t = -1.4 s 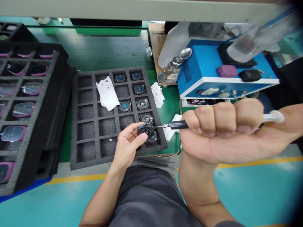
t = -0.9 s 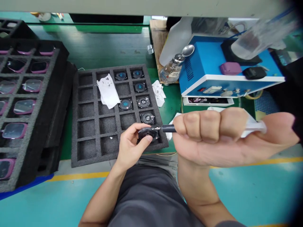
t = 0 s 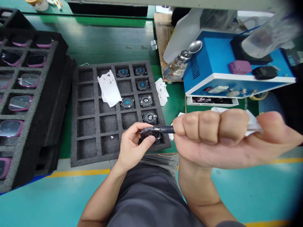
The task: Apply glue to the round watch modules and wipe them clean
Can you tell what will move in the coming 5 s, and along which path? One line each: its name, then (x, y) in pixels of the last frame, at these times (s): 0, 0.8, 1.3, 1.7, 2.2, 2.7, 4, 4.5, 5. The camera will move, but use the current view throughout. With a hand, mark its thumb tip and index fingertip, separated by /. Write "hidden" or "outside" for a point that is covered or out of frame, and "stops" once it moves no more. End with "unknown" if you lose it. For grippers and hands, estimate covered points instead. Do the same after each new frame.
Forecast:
left hand: (156, 137)/(153, 129) (156, 137)/(150, 131) (157, 137)/(148, 131) (157, 137)/(147, 132) (157, 137)/(146, 132) (156, 137)/(146, 132) (156, 137)/(151, 131) (157, 137)/(149, 131) (156, 137)/(148, 132)
right hand: (297, 111)/(231, 139) (297, 111)/(229, 145) (287, 115)/(229, 145) (288, 114)/(233, 147) (294, 112)/(235, 146) outside/(239, 147) (301, 120)/(234, 144) (283, 113)/(234, 148) (291, 111)/(237, 148)

